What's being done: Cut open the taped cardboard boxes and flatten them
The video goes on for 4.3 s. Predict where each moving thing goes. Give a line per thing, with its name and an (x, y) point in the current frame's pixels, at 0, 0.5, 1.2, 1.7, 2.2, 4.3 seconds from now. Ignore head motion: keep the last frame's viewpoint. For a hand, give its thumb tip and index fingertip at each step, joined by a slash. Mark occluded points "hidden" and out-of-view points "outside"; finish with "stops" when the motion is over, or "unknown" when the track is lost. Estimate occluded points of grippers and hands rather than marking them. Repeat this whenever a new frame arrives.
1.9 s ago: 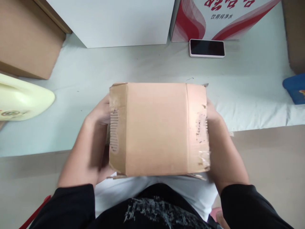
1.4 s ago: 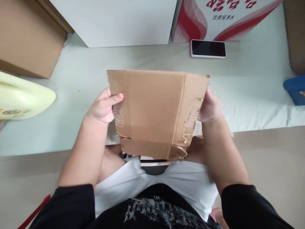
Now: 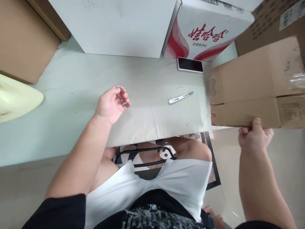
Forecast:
small brown cardboard box with torn tape marks: (257, 86) (261, 39) (244, 42) (244, 42) hidden hidden
brown cardboard box with clear tape: (25, 43) (25, 43) (25, 43) (25, 43) (9, 30) (144, 115)
left hand: (120, 89)/(122, 92) (123, 91)/(124, 96) (103, 81)/(105, 90) (48, 78)/(53, 91) (15, 80)/(18, 99) (93, 78)/(94, 80)
right hand: (247, 116)/(260, 120) (255, 68)/(249, 67) (179, 95)/(180, 86) (6, 47)/outside outside (168, 126)/(160, 130)

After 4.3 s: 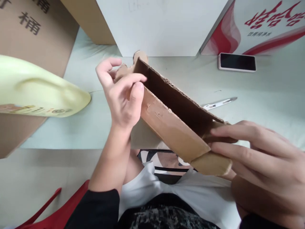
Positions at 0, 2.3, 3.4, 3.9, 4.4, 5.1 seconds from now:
brown cardboard box with clear tape: (172, 118) (193, 63) (173, 94) (177, 95) stops
white utility knife: (219, 104) (219, 104) (217, 105) (229, 115) (269, 152) (248, 148)
left hand: (142, 87)/(137, 85) (153, 89)/(160, 106) (165, 107)/(179, 99) (176, 110)/(183, 99) (185, 114)/(187, 100) (181, 111)/(185, 101)
right hand: (219, 147)/(211, 152) (214, 134)/(212, 99) (213, 111)/(204, 103) unknown

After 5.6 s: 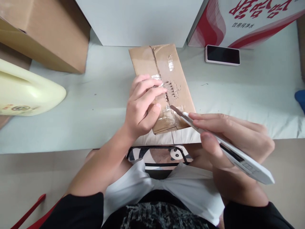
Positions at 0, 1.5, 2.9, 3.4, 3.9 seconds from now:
white utility knife: (224, 145) (249, 166) (221, 149) (212, 144) hidden
right hand: (196, 131)/(187, 129) (212, 143)/(202, 140) (196, 135)/(189, 133) (191, 132)/(183, 129) unknown

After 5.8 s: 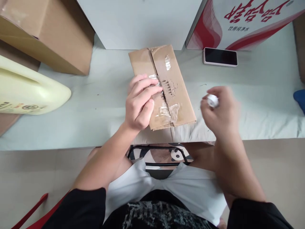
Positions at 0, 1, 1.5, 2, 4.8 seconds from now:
brown cardboard box with clear tape: (163, 87) (152, 73) (151, 69) (156, 74) (150, 95)
white utility knife: (212, 101) (201, 106) (197, 108) stops
left hand: (151, 101)/(164, 92) (139, 97)/(150, 79) (161, 119)/(152, 85) (142, 106)/(143, 82) (94, 70)/(128, 75)
right hand: (215, 112)/(215, 100) (184, 105)/(182, 105) (175, 109)/(175, 92) (191, 99)/(191, 85) (186, 102)/(190, 92)

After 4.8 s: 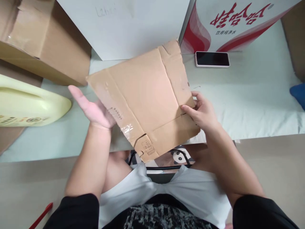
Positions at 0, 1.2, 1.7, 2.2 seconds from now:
brown cardboard box with clear tape: (145, 101) hidden (283, 36) (283, 36)
left hand: (88, 85)/(122, 85) (120, 93)/(126, 94) (115, 93)/(120, 97) (132, 117)/(136, 123)

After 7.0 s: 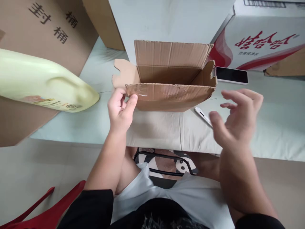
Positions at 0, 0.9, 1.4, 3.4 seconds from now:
long brown cardboard box with notched flaps: hidden (171, 97) (171, 92) (166, 77)
right hand: (207, 112)/(215, 94) (207, 126)/(199, 104) (193, 121)/(189, 106) (179, 133)/(174, 97)

